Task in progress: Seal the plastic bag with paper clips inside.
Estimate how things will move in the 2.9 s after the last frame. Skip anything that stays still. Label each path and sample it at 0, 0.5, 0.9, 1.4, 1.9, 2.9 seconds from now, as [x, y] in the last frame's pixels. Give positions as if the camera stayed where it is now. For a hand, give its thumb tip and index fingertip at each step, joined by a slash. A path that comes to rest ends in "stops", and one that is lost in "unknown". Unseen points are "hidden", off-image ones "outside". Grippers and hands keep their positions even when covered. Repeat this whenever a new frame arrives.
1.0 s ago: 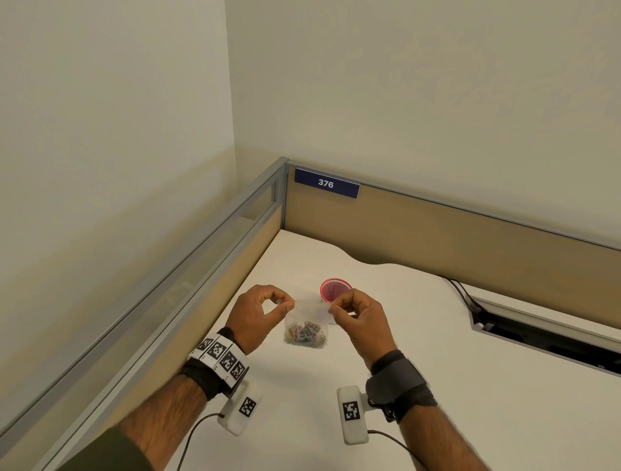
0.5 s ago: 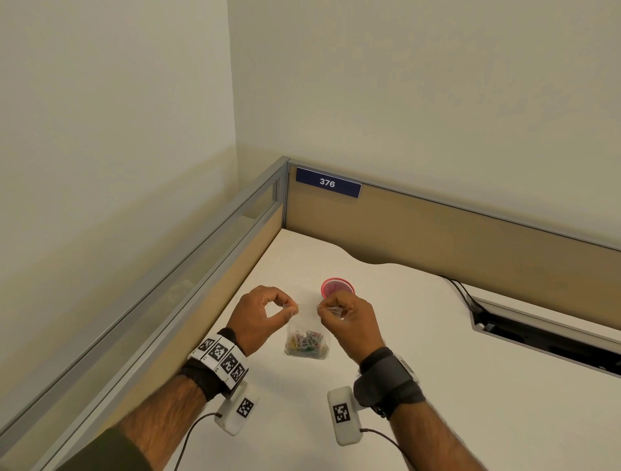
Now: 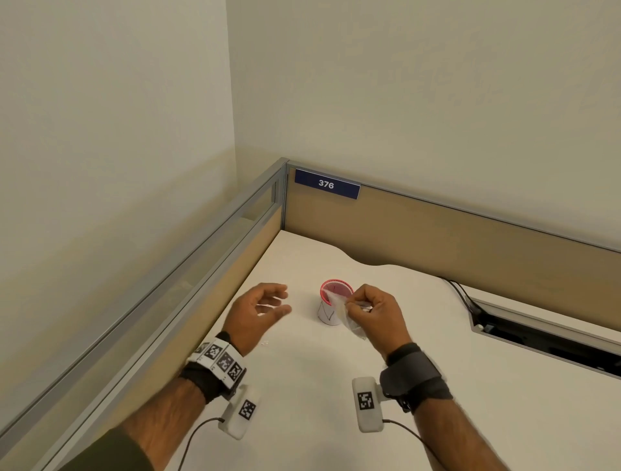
clear plastic bag of colorful paper clips: [348, 317] [310, 334] [307, 346] [303, 334] [296, 320] [320, 331]
left hand: [289, 308]/[285, 291] [312, 321]/[313, 318] [296, 317]/[302, 313] [276, 304]/[281, 309] [291, 298]/[307, 311] [285, 309]/[289, 298]
right hand: [351, 308]/[351, 309] [323, 319]/[322, 320] [319, 317]/[318, 320] [313, 311]/[315, 314] [313, 337]/[312, 336] [327, 332]/[327, 314]

